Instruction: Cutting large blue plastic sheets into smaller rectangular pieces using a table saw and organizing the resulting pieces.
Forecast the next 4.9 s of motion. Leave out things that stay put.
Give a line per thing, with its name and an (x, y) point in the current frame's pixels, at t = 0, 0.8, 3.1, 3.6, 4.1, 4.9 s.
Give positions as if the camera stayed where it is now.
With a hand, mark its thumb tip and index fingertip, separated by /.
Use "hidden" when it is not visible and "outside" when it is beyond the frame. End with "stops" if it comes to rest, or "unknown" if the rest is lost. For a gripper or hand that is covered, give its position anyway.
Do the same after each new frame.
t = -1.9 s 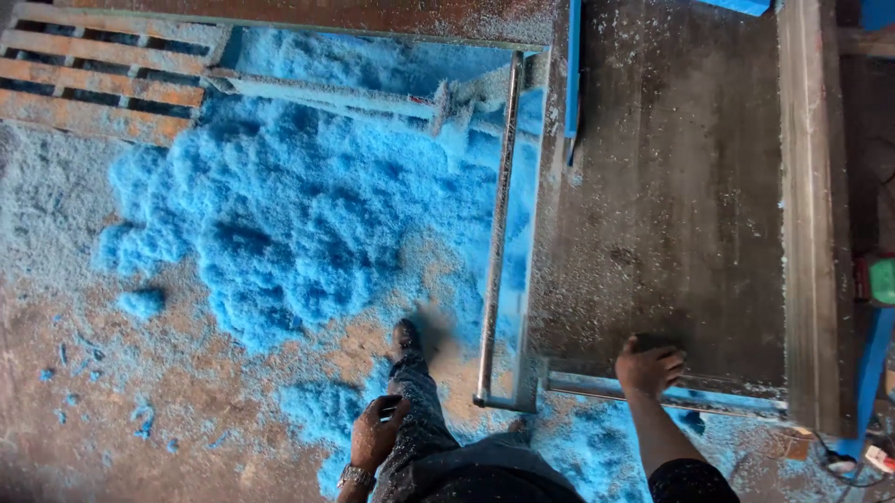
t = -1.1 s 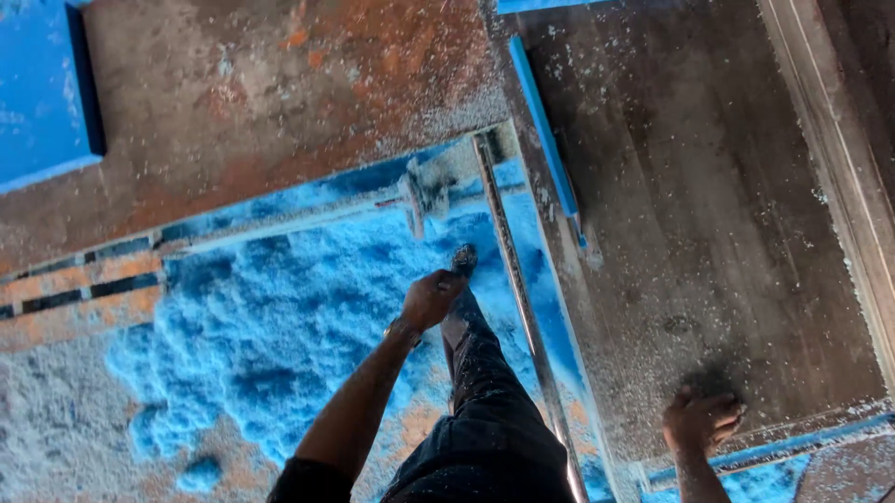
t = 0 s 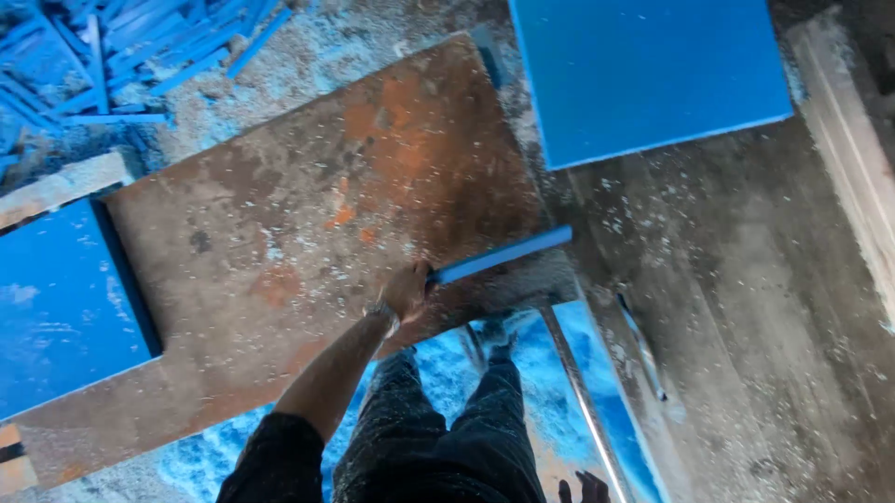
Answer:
narrow blue plastic strip: (501, 256) outside hidden hidden hidden hidden
cut blue plastic panel: (647, 63) (647, 63) (111, 334) (121, 330) (123, 326) (64, 307)
left hand: (438, 285)/(433, 272) (201, 98)/(212, 100) outside outside outside outside/(10, 328)
right hand: (550, 467)/(567, 456) (446, 267)/(479, 253) unknown

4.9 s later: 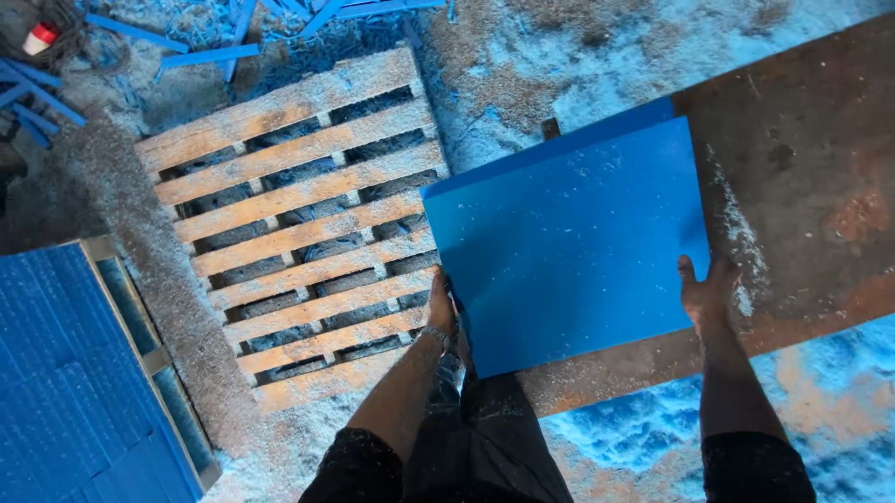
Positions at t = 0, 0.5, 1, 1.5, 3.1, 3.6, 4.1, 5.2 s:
cut blue plastic panel: (573, 246) (570, 227) (564, 228) (512, 268) outside outside outside outside
stack of cut blue plastic panels: (557, 210) (557, 210) (566, 233) (515, 272) outside outside outside outside
left hand: (436, 267)/(453, 264) (431, 248)/(453, 247) (434, 255)/(448, 265) (406, 302)/(392, 285) outside outside outside outside
right hand: (677, 261)/(716, 254) (651, 219)/(690, 191) (681, 202)/(694, 219) (654, 223)/(645, 232) unknown

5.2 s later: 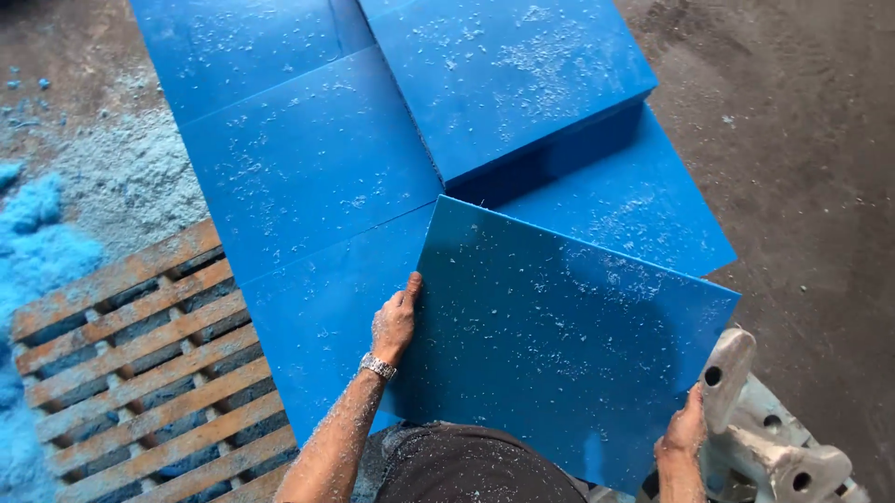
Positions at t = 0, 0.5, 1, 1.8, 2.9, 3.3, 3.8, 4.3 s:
cut blue plastic panel: (552, 342) (551, 326) (580, 316) (578, 255) (578, 247) (594, 238) (634, 213) (634, 213)
stack of cut blue plastic panels: (552, 345) (552, 329) (578, 322) (570, 265) (572, 256) (592, 246) (632, 210) (632, 210)
left hand: (412, 282)/(412, 312) (404, 277)/(408, 299) (459, 271)/(458, 294) (494, 281)/(474, 299) (522, 290)/(497, 302) (525, 289)/(500, 300) (414, 397)/(412, 389) outside
right hand: (701, 387)/(683, 375) (694, 379)/(678, 370) (734, 315)/(708, 315) (740, 176)/(729, 193) (743, 246)/(751, 269) (750, 246)/(759, 264) (561, 306)/(579, 283) (289, 426)/(277, 399)

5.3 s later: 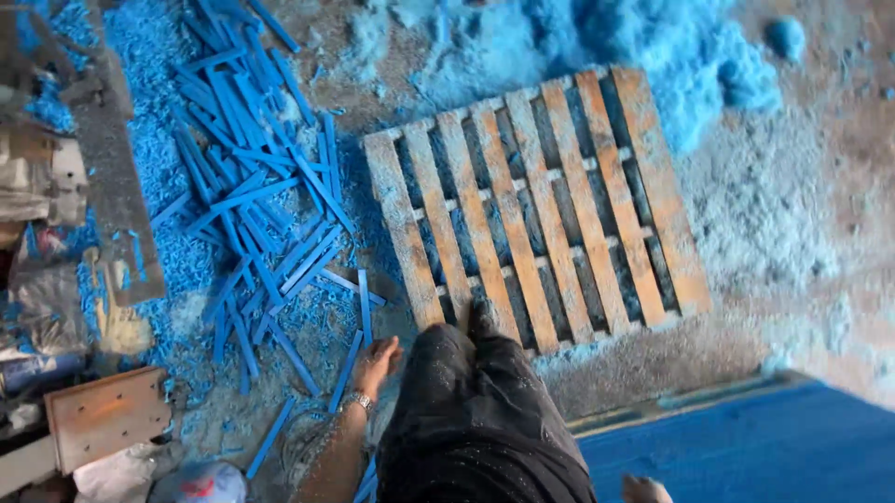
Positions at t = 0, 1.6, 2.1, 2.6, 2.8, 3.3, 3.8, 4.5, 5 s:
left hand: (395, 345)/(397, 350) outside outside outside outside outside outside outside outside
right hand: (620, 447)/(623, 465) outside unknown

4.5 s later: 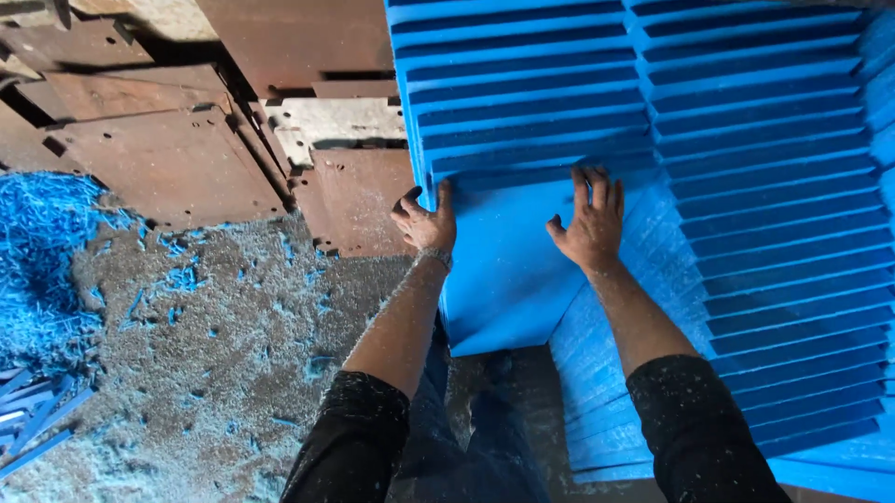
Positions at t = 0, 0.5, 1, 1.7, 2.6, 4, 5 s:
long blue plastic sheet: (520, 258) (523, 281) (594, 384) (565, 439) outside outside outside
left hand: (444, 182)/(412, 187) (451, 240)/(442, 235) (488, 490)/(495, 468) outside outside outside outside
right hand: (552, 217)/(574, 168) (572, 267)/(598, 228) (692, 409)/(687, 386) (601, 438)/(627, 439) outside/(310, 502) outside outside

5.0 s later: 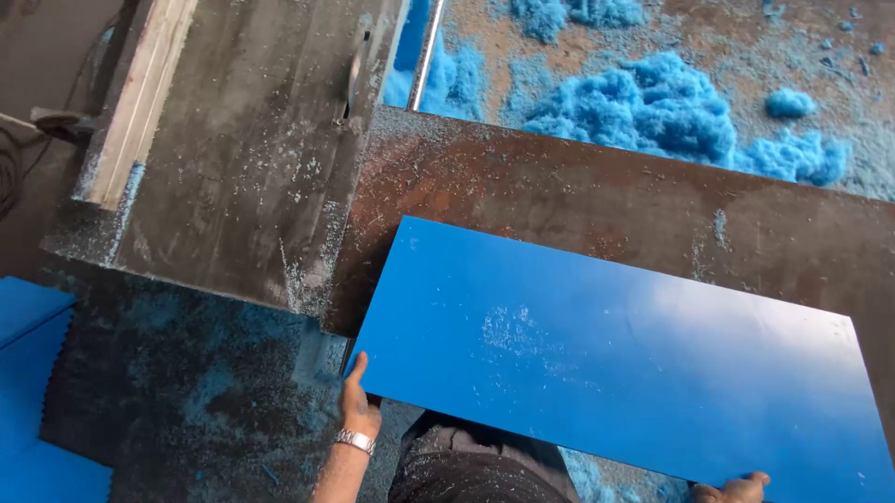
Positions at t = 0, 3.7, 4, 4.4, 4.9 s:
long blue plastic sheet: (615, 356) (595, 205) (595, 205) (595, 205) (599, 196)
rusty metal sliding saw table: (643, 258) (659, 167) (656, 164) (652, 149) (644, 140)
left hand: (366, 354)/(370, 353) (819, 31)/(802, 60) (773, 26)/(765, 59) (715, 19)/(704, 43) (587, 108)/(591, 147)

